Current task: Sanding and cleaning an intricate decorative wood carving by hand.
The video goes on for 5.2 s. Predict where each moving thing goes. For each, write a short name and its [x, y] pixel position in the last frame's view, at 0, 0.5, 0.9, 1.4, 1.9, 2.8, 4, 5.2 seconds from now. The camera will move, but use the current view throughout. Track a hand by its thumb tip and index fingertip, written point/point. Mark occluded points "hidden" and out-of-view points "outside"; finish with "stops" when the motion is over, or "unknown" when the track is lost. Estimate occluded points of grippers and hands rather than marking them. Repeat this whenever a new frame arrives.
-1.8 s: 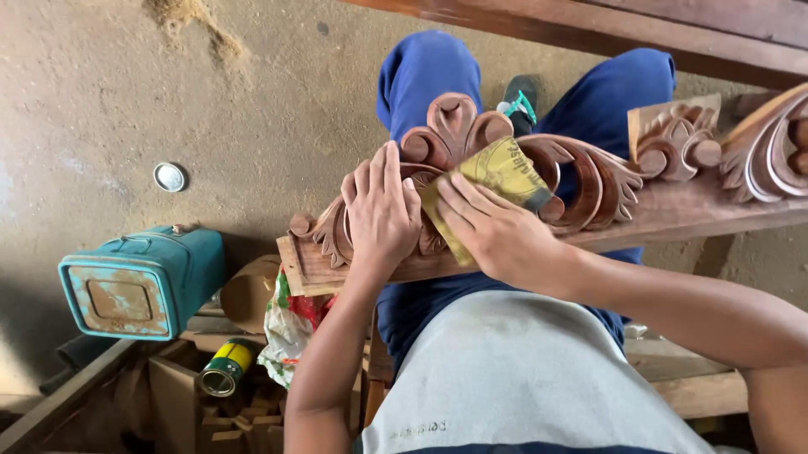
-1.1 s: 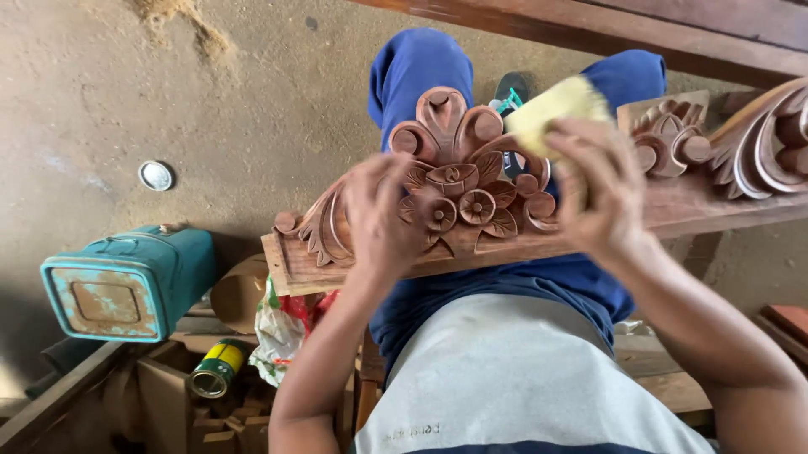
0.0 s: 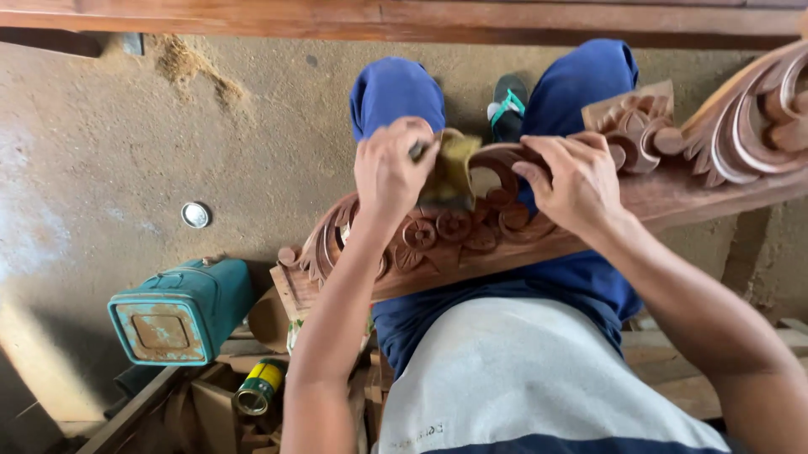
yellow-backed sandpaper sheet: [451, 170] [450, 164] [419, 206] [436, 276] [413, 234] [380, 197] [362, 247] [377, 185]
long carved wooden panel: [524, 217] [517, 217] [515, 214] [512, 217] [512, 217] [508, 226] [483, 222] [492, 233]
left hand: [442, 142]/[431, 146] [439, 148]/[426, 147] [393, 192]/[382, 197] [413, 270]/[409, 263] [389, 246]/[383, 242] [285, 238]/[292, 253] [282, 240]/[289, 255] [364, 264]/[321, 233]
right hand: [517, 165]/[526, 140] [514, 166]/[523, 140] [512, 165]/[519, 139] [485, 202]/[497, 166] [437, 254]/[443, 169] [377, 185]/[372, 183] [354, 245]/[356, 236] [345, 192]/[363, 170]

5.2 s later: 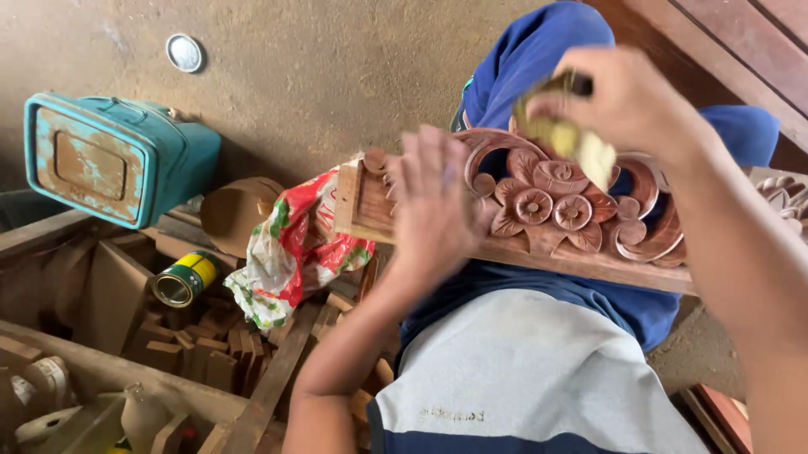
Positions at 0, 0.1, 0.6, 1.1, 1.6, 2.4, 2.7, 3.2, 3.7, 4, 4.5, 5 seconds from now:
yellow-backed sandpaper sheet: [566, 126] [551, 170] [529, 147] [407, 142] [310, 178] [454, 237] [396, 208] [422, 210] [406, 191] [482, 233] [590, 230] [634, 241]
long carved wooden panel: [629, 235] [636, 233] [621, 231] [633, 239] [638, 240] [650, 249] [647, 245] [647, 250] [644, 245] [699, 255] [640, 239] [635, 222]
left hand: [499, 204]/[464, 146] [537, 252]/[525, 189] [399, 232]/[388, 199] [342, 206]/[340, 184] [329, 203]/[321, 185] [460, 258]/[473, 243] [415, 237]/[436, 222] [451, 228]/[468, 217] [442, 230]/[455, 205] [473, 244]/[473, 228] [510, 132]/[481, 123] [501, 120]/[471, 140]
right hand: [526, 115]/[552, 102] [524, 167]/[537, 112] [561, 168]/[531, 153] [421, 170]/[396, 160] [487, 137]/[465, 115] [594, 136]/[606, 102] [592, 138]/[607, 105] [589, 138]/[607, 107] [593, 141]/[607, 112] [601, 224]/[593, 148] [560, 255]/[542, 229] [605, 283]/[566, 251]

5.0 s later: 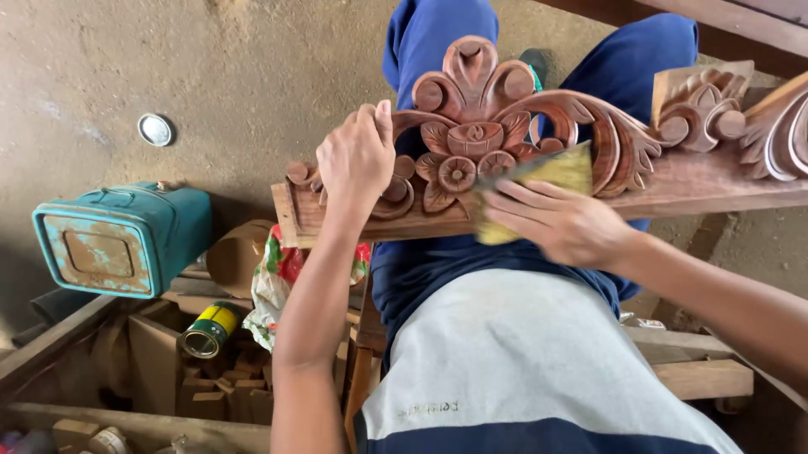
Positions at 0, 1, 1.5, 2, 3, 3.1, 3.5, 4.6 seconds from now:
yellow-backed sandpaper sheet: [540, 184] [586, 106] [556, 156] [551, 170] [511, 146] [516, 145] [509, 132] [530, 112]
long carved wooden panel: [553, 164] [570, 177] [571, 175] [554, 163] [554, 190] [554, 190] [554, 190] [538, 187]
left hand: [387, 110]/[375, 136] [384, 106]/[372, 135] [383, 107]/[372, 139] [383, 108]/[373, 137] [481, 156]/[483, 127] [482, 161]/[485, 153] [481, 156]/[471, 144] [340, 148]/[338, 142]
right hand: [527, 233]/[482, 214] [567, 130]/[551, 96] [520, 176]/[498, 149] [535, 195]/[504, 182] [515, 130]/[514, 124] [515, 131]/[512, 124] [520, 130]/[522, 119] [505, 158]/[492, 149]

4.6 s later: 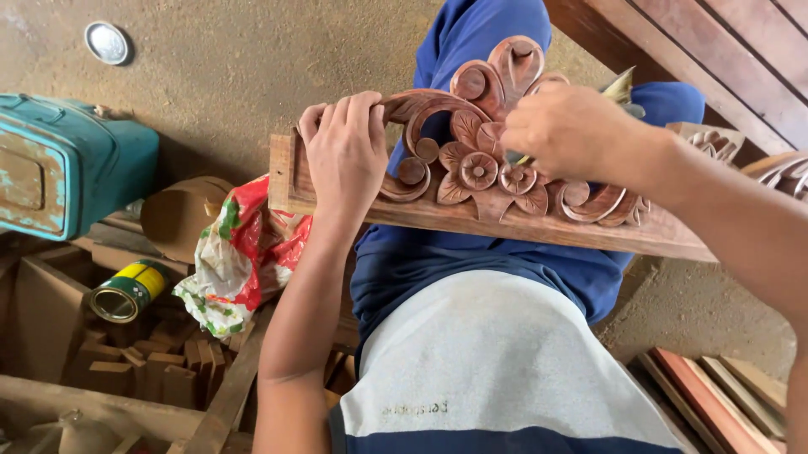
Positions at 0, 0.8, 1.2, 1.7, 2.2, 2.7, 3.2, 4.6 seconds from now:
yellow-backed sandpaper sheet: [568, 124] [538, 176] [542, 171] [519, 183] [521, 165] [596, 192] [530, 158] [574, 139]
left hand: [379, 106]/[377, 99] [383, 105]/[379, 97] [385, 105]/[380, 97] [382, 104]/[380, 102] [382, 104]/[382, 98] [382, 107]/[382, 99] [390, 106]/[386, 94] [392, 107]/[390, 87]
right hand: [529, 162]/[522, 150] [487, 151]/[496, 146] [489, 154]/[499, 144] [480, 156]/[489, 157] [481, 160]/[490, 158] [544, 161]/[551, 160] [509, 163]/[517, 162] [541, 98]/[542, 93]

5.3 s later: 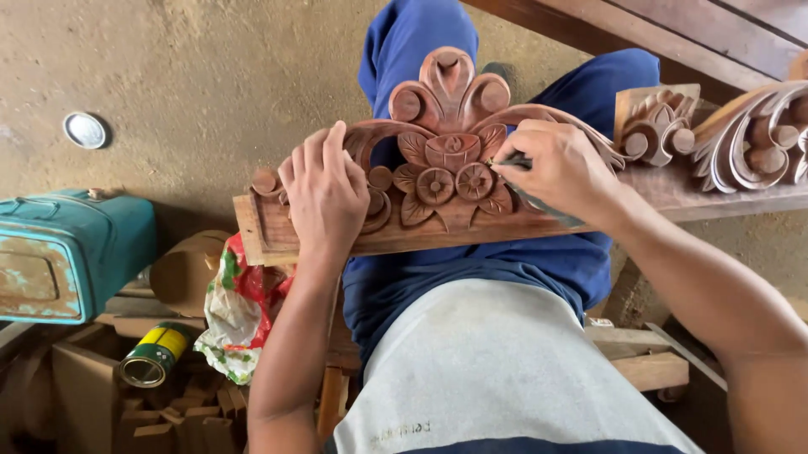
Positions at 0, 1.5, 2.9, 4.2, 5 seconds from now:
yellow-backed sandpaper sheet: [533, 187] [603, 121] [599, 164] [577, 131] [615, 206]
left hand: [342, 154]/[339, 121] [362, 154]/[346, 119] [473, 246]/[475, 200] [419, 224]/[411, 192] [414, 232]/[385, 181]
right hand: [487, 160]/[491, 160] [562, 139]/[532, 140] [553, 172]/[536, 167] [560, 121]/[553, 133] [570, 214]/[548, 209]

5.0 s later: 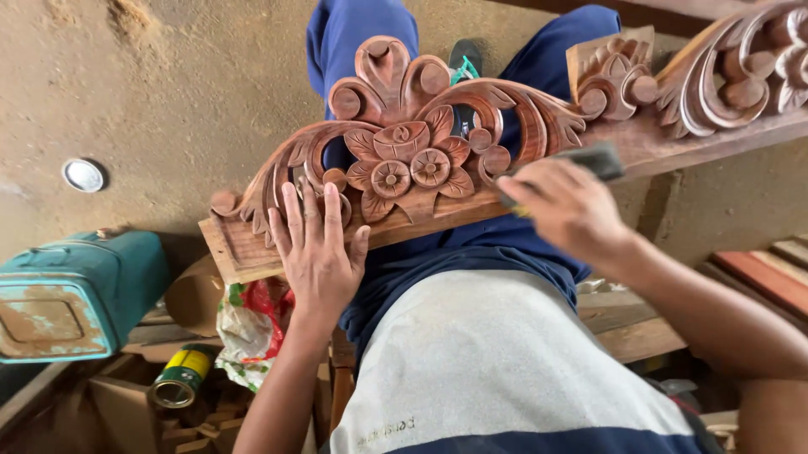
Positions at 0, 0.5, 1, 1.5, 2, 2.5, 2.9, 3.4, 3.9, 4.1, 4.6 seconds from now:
yellow-backed sandpaper sheet: [571, 170] [588, 160] [548, 190] [552, 153] [602, 152] [468, 158] [350, 163] [696, 127] [632, 158] [578, 108] [545, 85]
long carved wooden panel: [496, 161] [498, 158] [494, 153] [492, 160] [484, 162] [480, 163] [484, 161] [514, 159] [522, 161] [504, 160] [508, 155]
left hand: [368, 228]/[330, 182] [363, 223]/[330, 178] [362, 221]/[328, 178] [358, 224]/[327, 182] [368, 250]/[355, 227] [352, 257]/[316, 227] [338, 259]/[284, 221] [419, 230]/[363, 171] [527, 115]/[524, 63] [483, 51]/[469, 29] [420, 31]/[412, 35]
right hand: [527, 185]/[505, 184] [539, 168]/[520, 172] [526, 186]/[499, 183] [525, 143]/[513, 142] [580, 154]/[553, 145] unknown

